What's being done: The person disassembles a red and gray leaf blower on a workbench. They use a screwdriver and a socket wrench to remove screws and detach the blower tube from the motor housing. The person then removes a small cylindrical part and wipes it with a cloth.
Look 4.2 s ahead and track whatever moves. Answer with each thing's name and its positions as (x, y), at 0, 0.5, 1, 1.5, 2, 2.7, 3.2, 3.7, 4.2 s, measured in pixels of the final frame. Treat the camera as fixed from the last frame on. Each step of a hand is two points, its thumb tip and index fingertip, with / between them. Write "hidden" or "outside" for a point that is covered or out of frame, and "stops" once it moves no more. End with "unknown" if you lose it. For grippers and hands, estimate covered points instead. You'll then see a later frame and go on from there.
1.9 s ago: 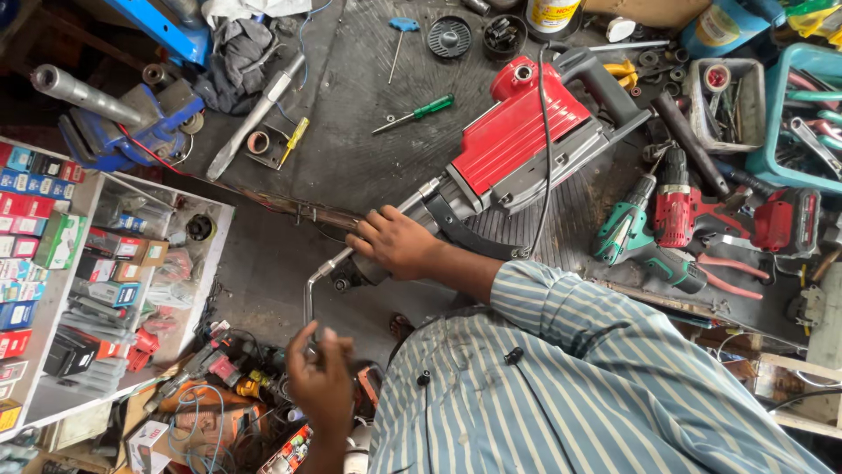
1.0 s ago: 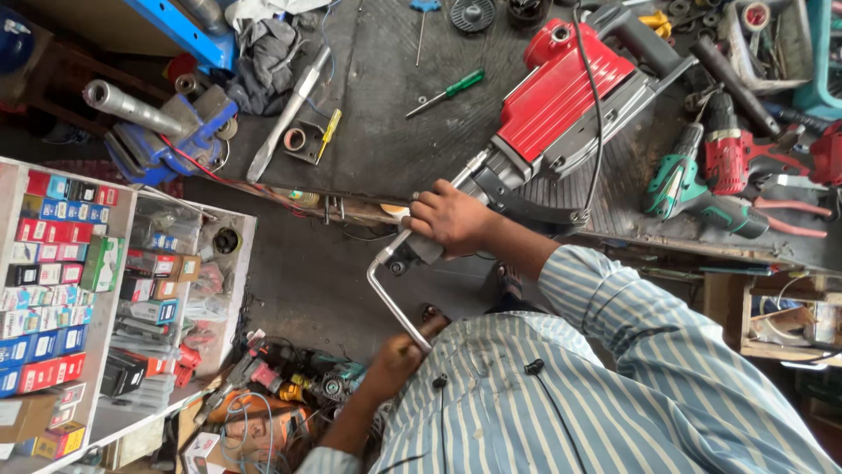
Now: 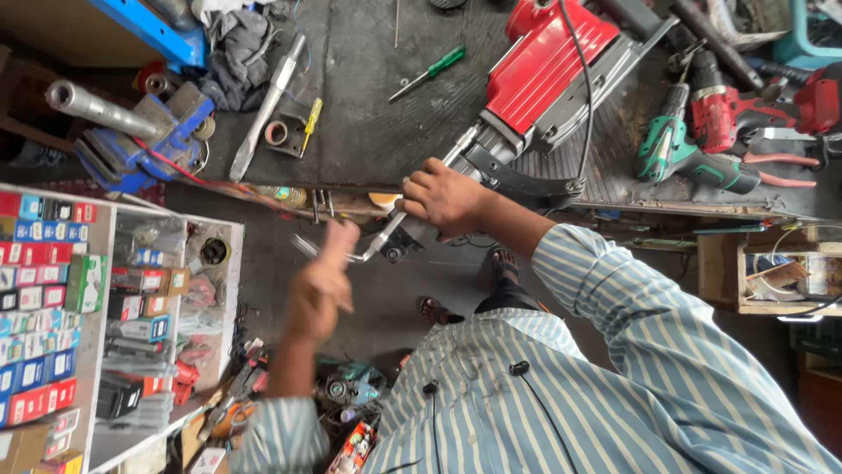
L-shaped steel socket wrench: (400, 217) (402, 219) (404, 214) (403, 216) (408, 219) (419, 220) (436, 228) (450, 232) (426, 275)
gray metal barrel with side handle: (441, 207) (443, 207) (442, 205) (441, 203) (443, 201) (446, 200) (442, 197) (453, 191) (450, 182)
left hand: (334, 281)/(341, 276) (429, 324)/(447, 313) (362, 241)/(401, 259) (271, 249)/(310, 192) (368, 322)/(434, 286) (379, 288)/(444, 282) (423, 284)/(376, 223) (437, 269)/(404, 254) (462, 363)/(427, 334)
right hand: (448, 244)/(399, 205) (449, 242)/(402, 203) (448, 243)/(404, 205) (444, 239)/(402, 202) (442, 239)/(405, 203) (438, 235)/(407, 204) (431, 227)/(417, 207) (430, 236)/(413, 209) (426, 334)/(415, 332)

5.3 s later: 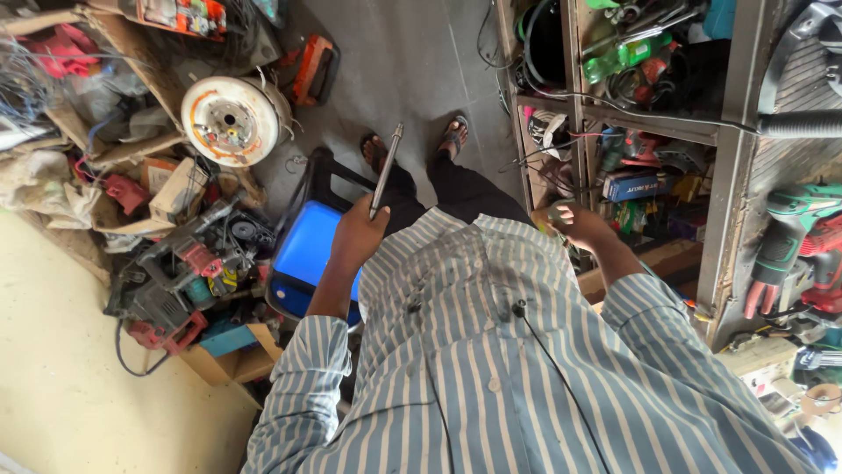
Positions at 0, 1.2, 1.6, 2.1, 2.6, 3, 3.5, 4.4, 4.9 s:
L-shaped steel socket wrench: (384, 174) (320, 187) (326, 180) (278, 182) (281, 171) (312, 169) (311, 168) (361, 150) outside
steel hex key: hidden hidden hidden hidden outside outside (479, 6) (510, 60) outside
left hand: (387, 206)/(377, 196) (331, 189)/(325, 195) (338, 189)/(331, 189) (342, 196)/(341, 204) (355, 197)/(353, 205) (381, 146)/(380, 153) (406, 119)/(405, 126) (374, 155)/(366, 157) (403, 43)/(397, 34)
right hand: (538, 216)/(548, 199) (548, 188)/(560, 172) (508, 111)/(515, 104) outside (455, 10)/(474, 2) (460, 30)/(467, 23) (470, 27)/(475, 20) (523, 85)/(508, 99) outside

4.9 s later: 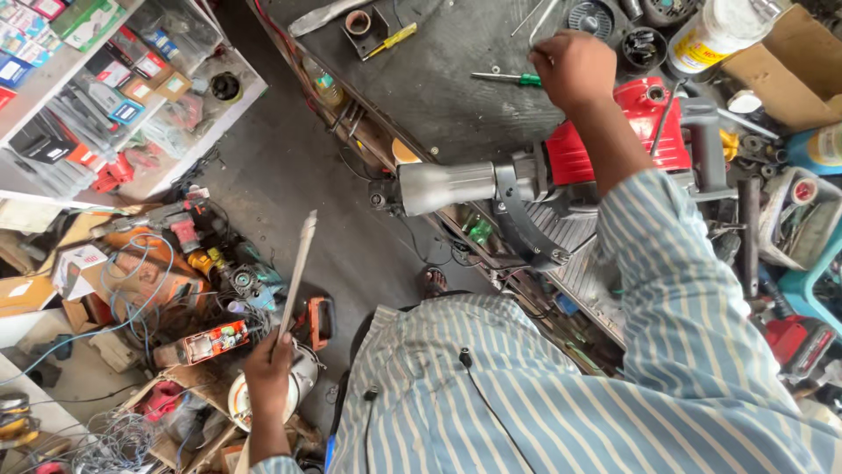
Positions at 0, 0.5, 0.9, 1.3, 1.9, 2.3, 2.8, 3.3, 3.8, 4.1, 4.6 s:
L-shaped steel socket wrench: (295, 287) (385, 214) (409, 179) (397, 151) (420, 181) (425, 180) (428, 182) (407, 174) stops
gray metal barrel with side handle: (457, 184) (457, 184) (461, 187) (452, 191) (459, 192) (456, 196) (455, 197) (442, 197) (440, 196) (433, 193) (433, 194)
red and gray motor housing: (629, 147) (629, 147) (629, 147) (617, 165) (620, 157) stops
steel hex key: (542, 22) (550, 41) stops
left hand: (288, 335)/(290, 327) (351, 250)/(347, 238) (373, 198)/(367, 194) (348, 177)/(346, 176) (377, 196)/(374, 194) (381, 193)/(380, 191) (385, 194)/(383, 192) (343, 199)/(360, 188) (366, 261)/(346, 234) (349, 275)/(324, 237) (347, 103)/(348, 104)
right hand: (526, 53)/(533, 49) (499, 182)/(486, 208) (404, 202)/(436, 150) (406, 230)/(401, 165) (421, 218)/(421, 190) (413, 196)/(411, 175) (414, 196)/(414, 175) (409, 186)/(412, 172) (402, 190)/(417, 178) (365, 214)/(356, 182) (363, 211)/(367, 193)

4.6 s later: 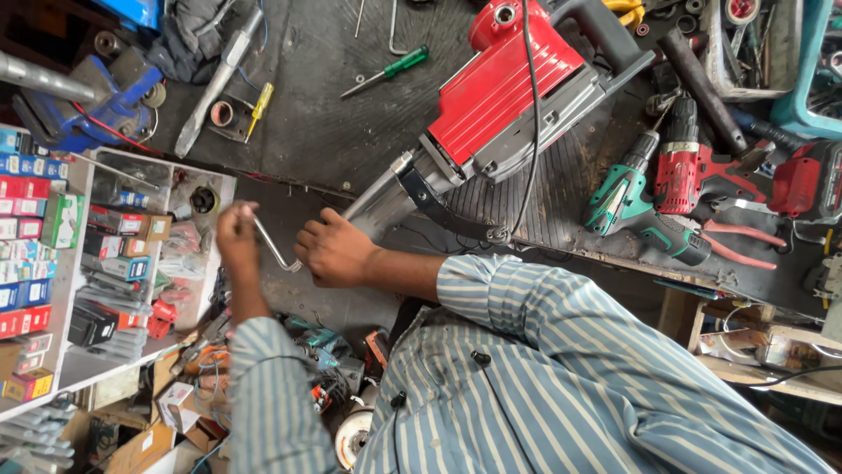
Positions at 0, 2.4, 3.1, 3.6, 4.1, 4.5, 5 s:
left hand: (248, 191)/(253, 189) (314, 318)/(353, 305) (317, 331)/(350, 312) (258, 246)/(290, 230) (199, 306)/(243, 276) (285, 276)/(307, 249) (324, 273)/(318, 260)

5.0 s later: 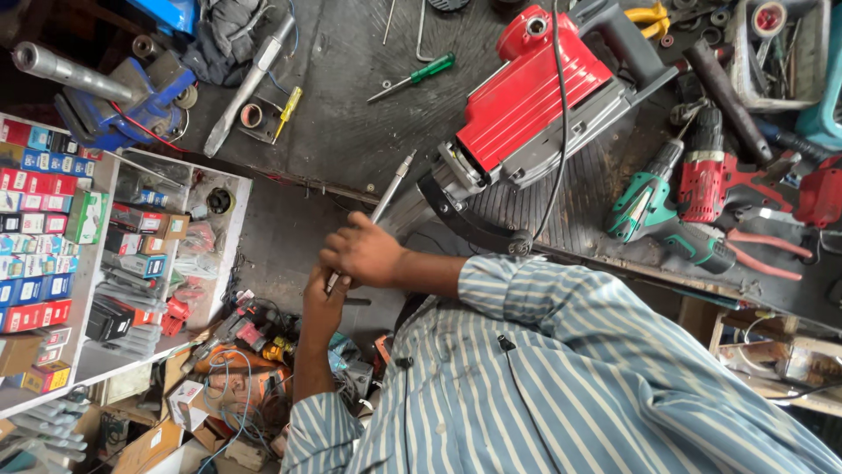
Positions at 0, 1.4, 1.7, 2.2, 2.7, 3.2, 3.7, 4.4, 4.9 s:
L-shaped steel socket wrench: (367, 228) (366, 71) stops
gray metal barrel with side handle: (400, 220) (412, 217) (402, 224) (402, 221) (394, 227) (387, 234) (377, 256) (293, 268) (111, 117)
small black bolt: hidden (412, 170) (398, 167) (433, 26) hidden hidden hidden hidden hidden
left hand: (344, 273)/(337, 261) (431, 168)/(425, 161) (409, 166)/(403, 158) (447, 36)/(434, 20) (366, 289)/(362, 239) (365, 283)/(385, 248) (348, 300)/(366, 263) (268, 319)/(281, 272) (170, 192)/(112, 115)
right hand: (343, 276)/(331, 258) (378, 240)/(367, 221) (377, 241)/(372, 225) (381, 240)/(376, 222) (372, 249)/(359, 227) (378, 270)/(364, 247) (447, 210)/(445, 211) (449, 205)/(452, 208) (451, 208)/(458, 205)

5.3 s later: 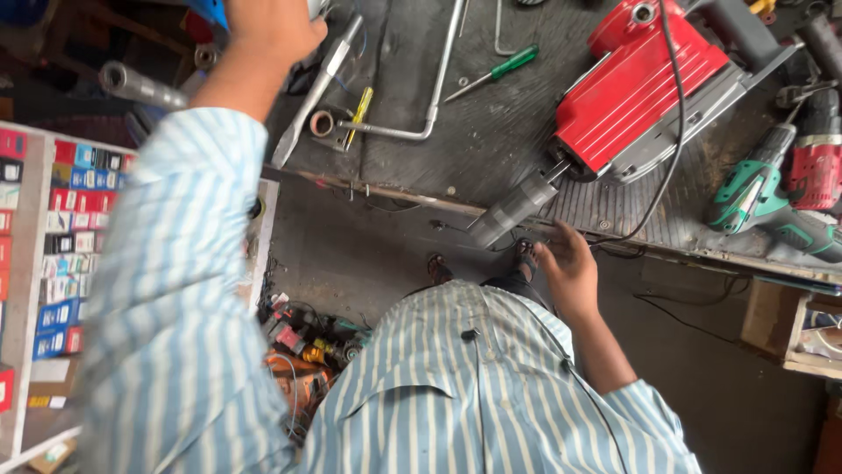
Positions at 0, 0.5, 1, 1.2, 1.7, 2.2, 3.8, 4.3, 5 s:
gray metal barrel with side handle: (289, 52) outside (340, 19) stops
red and gray motor housing: (645, 99) (645, 99) (645, 99) (646, 101) (643, 91) (642, 103) (620, 114) (614, 133) (637, 99)
dark metal cylinder sleeve: (513, 211) (513, 211) (513, 211) (515, 196) (501, 216) (492, 229) (461, 248) (363, 248) (416, 31)
right hand: (539, 248)/(556, 223) (585, 258)/(603, 235) (604, 152)/(624, 119) (595, 127)/(610, 101) (565, 128)/(608, 74) (567, 129)/(609, 78) (569, 134)/(604, 90) (576, 138)/(611, 109) (568, 123)/(607, 79)

